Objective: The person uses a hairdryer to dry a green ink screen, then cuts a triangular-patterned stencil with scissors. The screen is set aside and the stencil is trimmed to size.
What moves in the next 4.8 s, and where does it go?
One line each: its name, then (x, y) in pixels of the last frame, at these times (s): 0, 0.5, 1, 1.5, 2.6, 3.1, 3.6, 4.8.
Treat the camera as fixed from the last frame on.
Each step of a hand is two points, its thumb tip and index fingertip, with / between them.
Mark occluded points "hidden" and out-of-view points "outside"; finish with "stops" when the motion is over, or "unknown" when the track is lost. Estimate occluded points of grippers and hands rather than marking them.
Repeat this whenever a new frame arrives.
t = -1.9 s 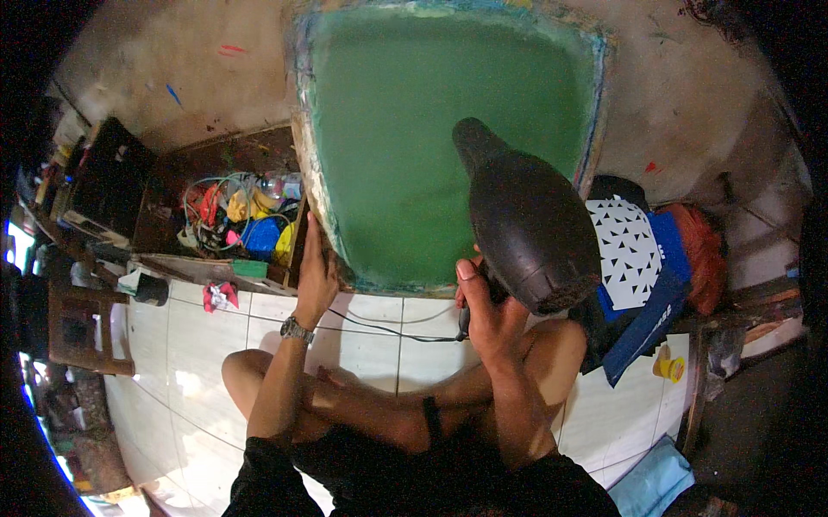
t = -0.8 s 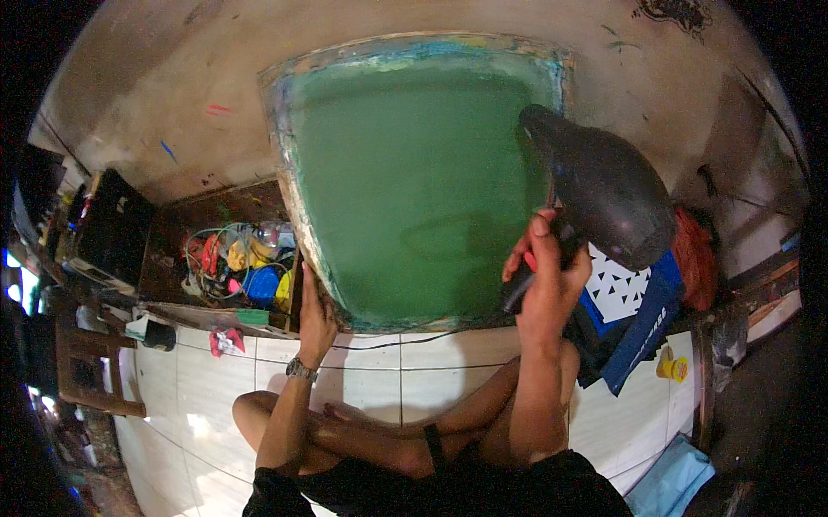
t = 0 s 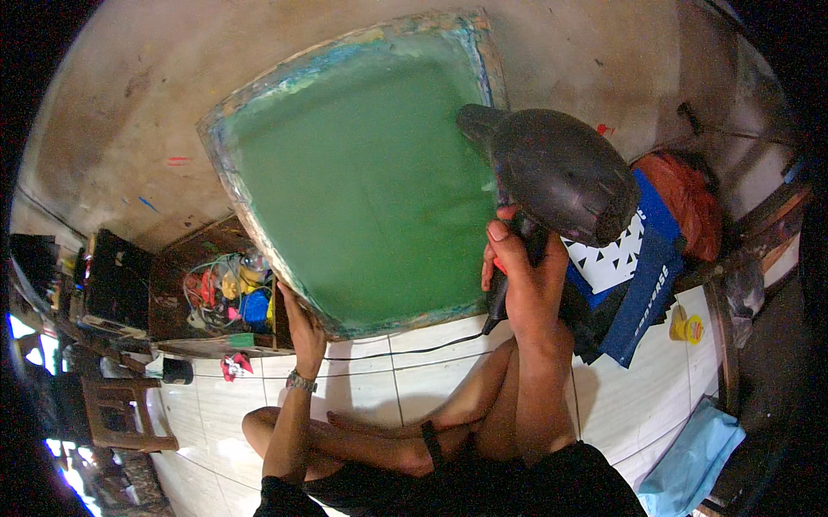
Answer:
black hair dryer: (556, 174) (560, 183) (512, 241) (493, 248) (552, 261) (520, 309) (515, 323) (446, 364)
right hand: (491, 227)/(504, 209) (501, 234)/(505, 224) (467, 301)/(479, 290) (446, 307)/(456, 294) (502, 300)/(512, 287) (477, 349)/(484, 337) (473, 364)/(480, 355) (429, 401)/(439, 381)

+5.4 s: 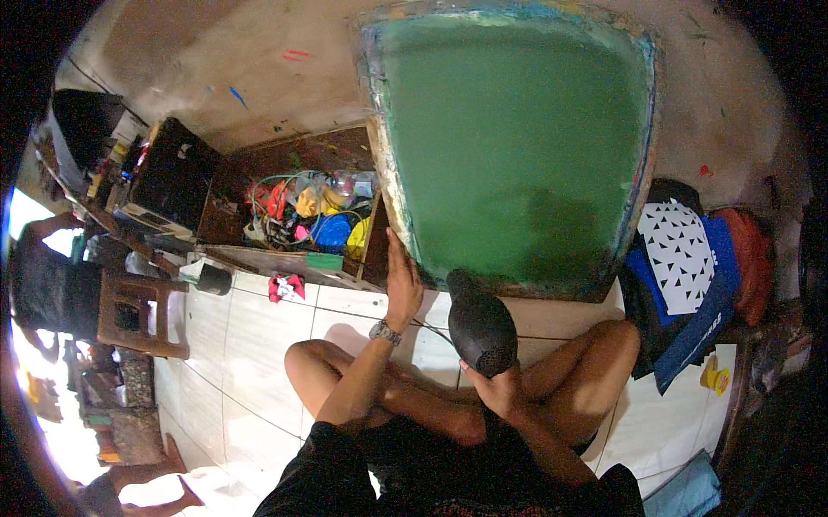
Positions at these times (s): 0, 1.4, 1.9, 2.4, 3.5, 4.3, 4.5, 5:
black hair dryer: (481, 327) (574, 286) (597, 262) (609, 286) (587, 377) (725, 211) (691, 147) (637, 91)
green printing screen with wooden frame: (507, 149) (507, 149) (507, 149) (507, 149) (584, 104) (512, 146) (509, 155) (508, 152)
left hand: (410, 259)/(389, 229) (524, 220)/(545, 163) (518, 213)/(557, 170) (568, 174)/(598, 119) (723, 169)/(695, 100) (376, 129)/(400, 148) (382, 131)/(397, 152) (410, 115)/(357, 97)
right hand: (463, 369)/(469, 350) (542, 310)/(556, 302) (556, 292)/(564, 275) (574, 308)/(575, 292) (581, 366)/(583, 356) (671, 249)/(664, 225) (639, 190)/(634, 176) (583, 147)/(584, 135)

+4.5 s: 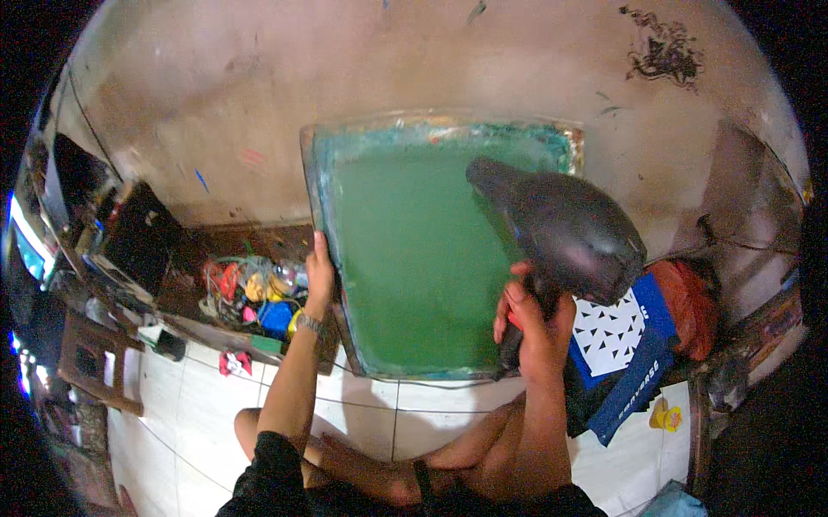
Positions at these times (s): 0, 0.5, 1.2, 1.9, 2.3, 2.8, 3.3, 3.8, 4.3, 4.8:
black hair dryer: (569, 233) (502, 195) (439, 173) (415, 324) (449, 352) (612, 260) (605, 227) (613, 282) (533, 393) (466, 257)
left hand: (317, 231)/(332, 249) (337, 221)/(295, 203) unknown
right hand: (512, 283)/(515, 269) (460, 253)/(467, 240) (409, 235)/(419, 228) (410, 373)/(419, 353) (423, 387)/(436, 373) (545, 290)/(552, 278) (539, 265)/(542, 255) (554, 327)/(559, 317) (500, 425)/(514, 416) (438, 313)/(459, 298)

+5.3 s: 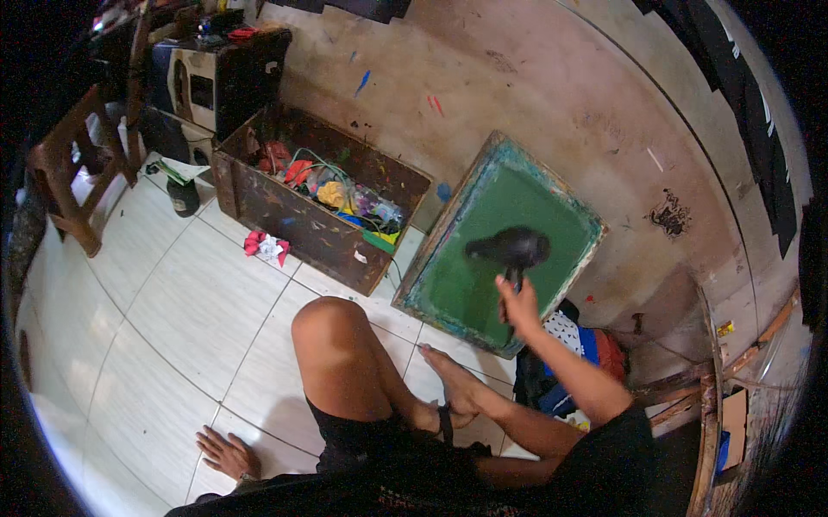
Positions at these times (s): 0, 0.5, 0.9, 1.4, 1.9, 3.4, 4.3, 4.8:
black hair dryer: (515, 248) (580, 286) (583, 288) (552, 331) (581, 275) (439, 236) hidden hidden
white sheet with sparse black triangles: (564, 335) (564, 335) (564, 335) (564, 335) (564, 335) (564, 335) (645, 327) (628, 318)
navy Converse fabric bag: (556, 398) (556, 398) (556, 398) (556, 398) hidden (561, 384) (556, 376) (575, 335)
left hand: (227, 437)/(203, 428) (288, 400)/(266, 383) (408, 375)/(399, 356) (336, 356)/(321, 341) (323, 363)/(307, 343) (509, 373)/(514, 365) (629, 296)/(629, 293) (650, 259)/(650, 254)
right hand: (499, 277)/(510, 286) (557, 324)/(572, 313) (558, 328)/(576, 307) (520, 365)/(533, 352) (545, 313)/(555, 307) (543, 400)/(553, 403) (563, 383)/(564, 383) (580, 358)/(583, 359)

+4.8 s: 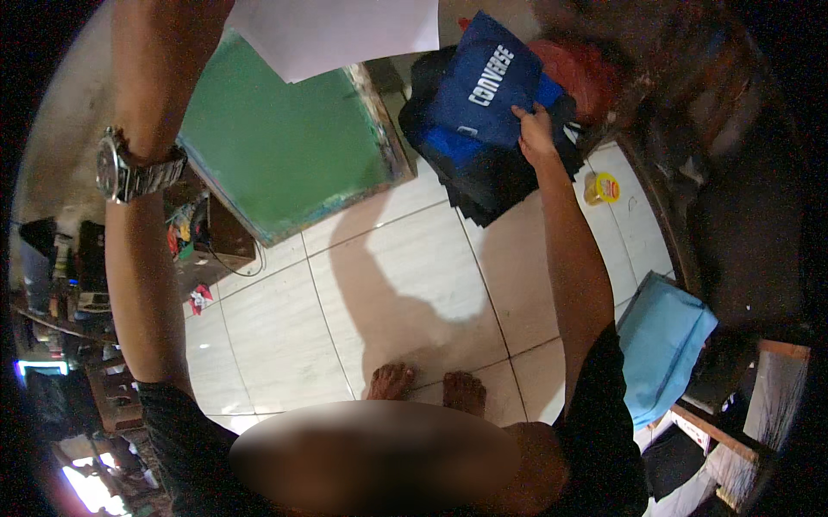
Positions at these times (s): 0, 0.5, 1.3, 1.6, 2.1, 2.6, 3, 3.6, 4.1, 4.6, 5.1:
white sheet with sparse black triangles: (339, 28) (427, 140) (468, 314) (459, 317) (439, 319) (380, 270) (388, 272) (404, 276) (397, 278) (362, 278) (453, 288)
white sheet with dense black triangles: hidden hidden hidden hidden (489, 329) (479, 313) (481, 315) (485, 313) (481, 314) (476, 312) (492, 342)
navy Converse fabric bag: (489, 80) (488, 92) (486, 111) stops
left hand: outside outside (407, 366)/(415, 348) (395, 339)/(397, 330) (376, 324)/(378, 324) (324, 297)/(329, 299) (341, 309)/(342, 301) (354, 317)/(354, 301) (343, 316)/(345, 301) (309, 319)/(310, 305) (402, 339)/(403, 318)
right hand: (517, 104)/(534, 100) (435, 335)/(442, 302) (505, 318)/(508, 308) (497, 323)/(497, 318) (506, 322)/(508, 321) (527, 321)/(528, 317) (531, 327)/(532, 322) (530, 329)/(525, 326) (520, 340)/(511, 343) (515, 340)/(512, 341) (509, 335)/(503, 331)

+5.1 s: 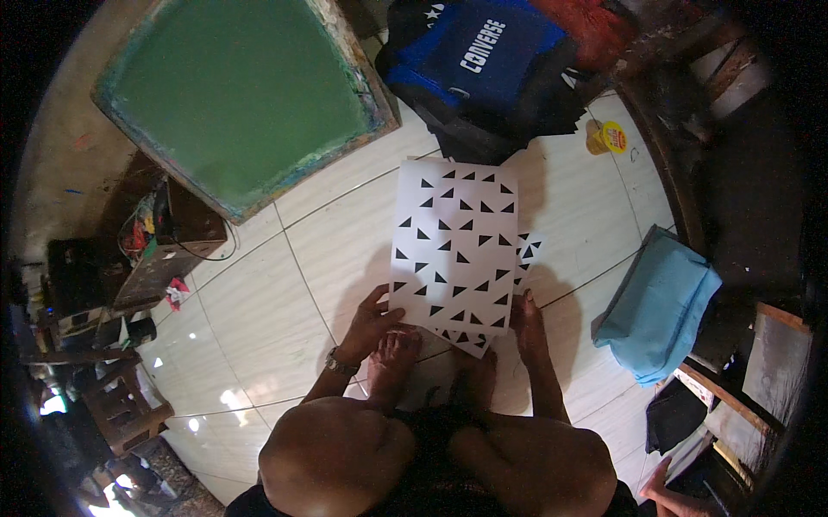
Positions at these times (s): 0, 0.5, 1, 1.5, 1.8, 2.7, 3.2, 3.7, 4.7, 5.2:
white sheet with sparse black triangles: (454, 248) (517, 273) (457, 289) (459, 284) (463, 280) outside hidden hidden hidden hidden
white sheet with dense black triangles: (498, 304) (445, 298) hidden hidden hidden outside hidden hidden hidden hidden
left hand: (402, 310)/(399, 286) (406, 311)/(393, 292) (405, 304)/(391, 286) (416, 316)/(398, 293) (416, 318)/(399, 292) (134, 215)/(138, 191) unknown
right hand: (516, 296)/(508, 291) (563, 298)/(557, 277) (464, 215)/(459, 203) (495, 246)/(513, 219) (492, 243)/(505, 217) unknown

